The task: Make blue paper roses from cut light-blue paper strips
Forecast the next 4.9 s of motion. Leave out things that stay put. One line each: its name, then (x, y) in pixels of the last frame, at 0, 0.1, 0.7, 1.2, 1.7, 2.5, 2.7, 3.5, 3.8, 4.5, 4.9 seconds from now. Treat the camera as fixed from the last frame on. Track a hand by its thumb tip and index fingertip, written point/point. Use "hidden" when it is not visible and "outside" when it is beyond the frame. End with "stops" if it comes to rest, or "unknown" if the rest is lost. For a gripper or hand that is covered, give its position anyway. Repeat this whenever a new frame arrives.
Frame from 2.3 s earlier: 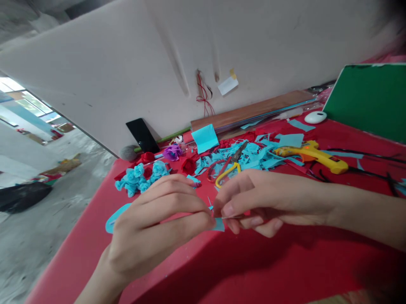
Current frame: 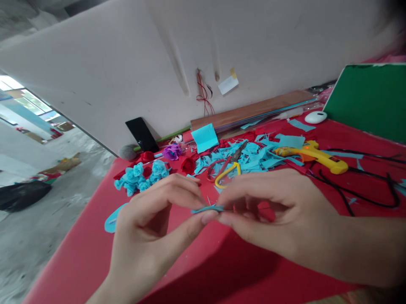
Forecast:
small light-blue paper piece on a thin wire: (208, 209) (206, 209) (209, 206) (209, 202) (207, 218) (207, 216) (205, 212) (207, 204) stops
left hand: (210, 213)/(208, 218) (208, 213)/(206, 220) (208, 209)/(208, 220) (206, 208)/(205, 197) (200, 217)/(212, 224) (208, 216)/(201, 212) (202, 215)/(192, 210) (206, 206)/(200, 205) (201, 206)/(188, 206) (201, 208)/(186, 224) (200, 207)/(189, 214)
right hand: (219, 213)/(217, 217) (220, 209)/(217, 218) (218, 215)/(225, 222) (225, 204)/(226, 211) (235, 211)/(230, 220) (240, 216)/(236, 230) (229, 210)/(227, 222) (221, 208)/(223, 215) (232, 204)/(225, 213) (215, 209)/(221, 215) (216, 208)/(226, 225)

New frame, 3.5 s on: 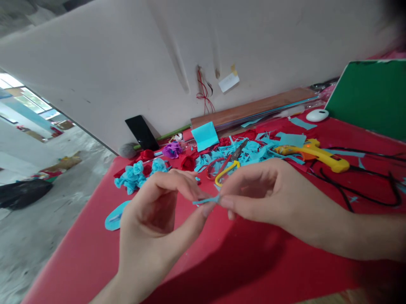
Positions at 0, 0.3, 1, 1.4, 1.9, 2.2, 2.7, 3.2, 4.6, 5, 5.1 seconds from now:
small light-blue paper piece on a thin wire: (207, 201) (209, 200) (207, 203) (208, 201) (211, 206) (212, 210) (209, 216) (209, 212) (214, 218) (216, 206) (215, 203)
left hand: (207, 203)/(200, 202) (201, 203)/(188, 203) (201, 205)/(186, 221) (200, 204)/(189, 211) (199, 211)/(186, 209) (206, 215)/(193, 206) (199, 221)/(181, 223) (210, 235)/(189, 204) (220, 217)/(217, 224) (214, 206)/(214, 210) (214, 206)/(212, 209)
right hand: (222, 205)/(223, 212) (233, 201)/(226, 211) (215, 207)/(221, 213) (216, 206)/(227, 222) (218, 208)/(224, 214) (220, 212)/(228, 220) (215, 220)/(235, 238) (217, 222)/(229, 233) (240, 226)/(228, 242) (270, 232)/(230, 233) (258, 226)/(228, 221)

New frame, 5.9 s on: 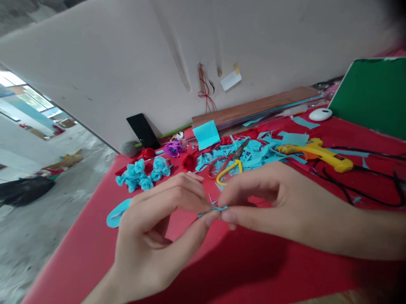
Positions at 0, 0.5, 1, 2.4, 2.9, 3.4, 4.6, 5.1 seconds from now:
small light-blue paper piece on a thin wire: (213, 211) (216, 216) (219, 225) (204, 187) (208, 192) (210, 197) (211, 193) (218, 221)
left hand: (210, 214)/(218, 225) (214, 221)/(224, 227) (212, 232)/(210, 233) (197, 191)/(203, 192) (204, 194)/(208, 197) (209, 202)/(208, 198) (201, 194)/(203, 200) (195, 216)/(213, 233)
right hand: (221, 214)/(228, 227) (222, 222)/(247, 241) (222, 232)/(237, 243) (219, 198)/(215, 202) (219, 198)/(215, 205) (224, 198)/(216, 207) (220, 191)/(221, 199) (220, 220)/(225, 225)

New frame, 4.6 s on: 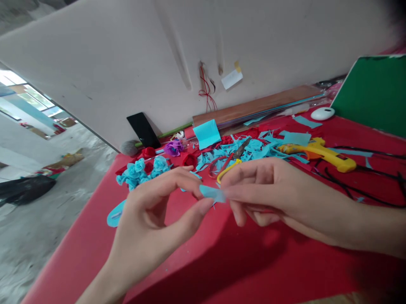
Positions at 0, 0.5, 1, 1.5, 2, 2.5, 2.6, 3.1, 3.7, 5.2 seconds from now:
small light-blue paper piece on a thin wire: (213, 193) (220, 222) (217, 221) (212, 215) (209, 203) (209, 207) (210, 206) (209, 205) (212, 196) (214, 194)
left hand: (203, 194)/(205, 200) (196, 217)/(215, 234) (206, 215)/(217, 225) (205, 211)/(220, 218) (210, 203)/(202, 187) (212, 206)/(199, 197) (212, 206)/(202, 195) (213, 203)/(199, 198) (216, 195)/(201, 188) (192, 188)/(199, 178)
right hand: (222, 191)/(222, 200) (222, 221)/(227, 227) (221, 216)/(229, 226) (227, 213)/(231, 223) (223, 213)/(225, 212) (228, 210)/(227, 218) (229, 207)/(227, 215) (223, 204)/(228, 213) (233, 202)/(229, 207) (233, 197)/(232, 207)

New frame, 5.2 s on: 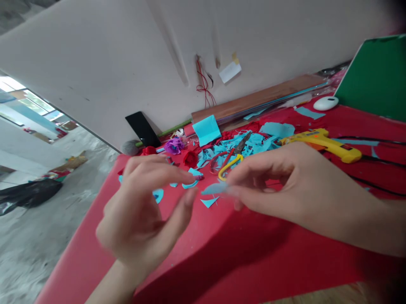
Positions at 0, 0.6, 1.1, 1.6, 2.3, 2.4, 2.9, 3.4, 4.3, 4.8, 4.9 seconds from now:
small light-blue paper piece on a thin wire: (214, 189) (219, 191) (219, 190) (218, 193) (216, 198) (217, 201) (219, 212) (219, 196) (213, 186) (215, 190) (215, 189)
left hand: (191, 184)/(197, 173) (199, 193)/(213, 207) unknown
right hand: (234, 191)/(233, 202) (238, 194)/(235, 205) (232, 189)/(210, 180) (233, 190)/(227, 199) (229, 193)/(239, 213) (227, 198)/(242, 219) (230, 207)/(233, 222) (225, 195)/(230, 216) (221, 192)/(224, 200) (225, 184)/(232, 195) (224, 185)/(224, 191)

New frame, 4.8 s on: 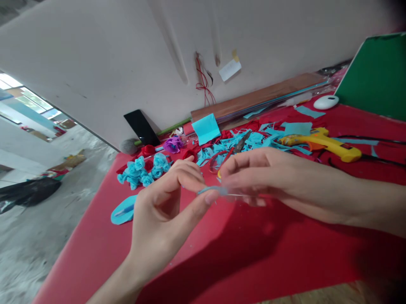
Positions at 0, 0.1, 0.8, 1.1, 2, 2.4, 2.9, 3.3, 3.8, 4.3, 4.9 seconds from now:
small light-blue paper piece on a thin wire: (213, 190) (213, 188) (214, 184) (215, 182) (209, 184) (211, 185) (215, 204) (218, 218) (219, 224) (216, 205) (209, 186)
left hand: (215, 192)/(211, 203) (215, 191)/(212, 203) (211, 188)/(211, 202) (207, 183)/(208, 196) (201, 181)/(200, 198) (202, 179)/(201, 198) (197, 195)/(217, 193) (209, 212)/(231, 218) (216, 221)/(226, 227) (219, 205)/(225, 207) (213, 187)/(208, 201)
right hand: (223, 184)/(230, 195) (223, 185)/(222, 190) (227, 174)/(229, 196) (229, 186)/(214, 182) (257, 196)/(228, 197) (252, 195)/(234, 203) (226, 206)/(229, 212) (233, 216)/(225, 222) (230, 227)/(230, 227) (226, 214)/(230, 217) (220, 201)/(218, 198)

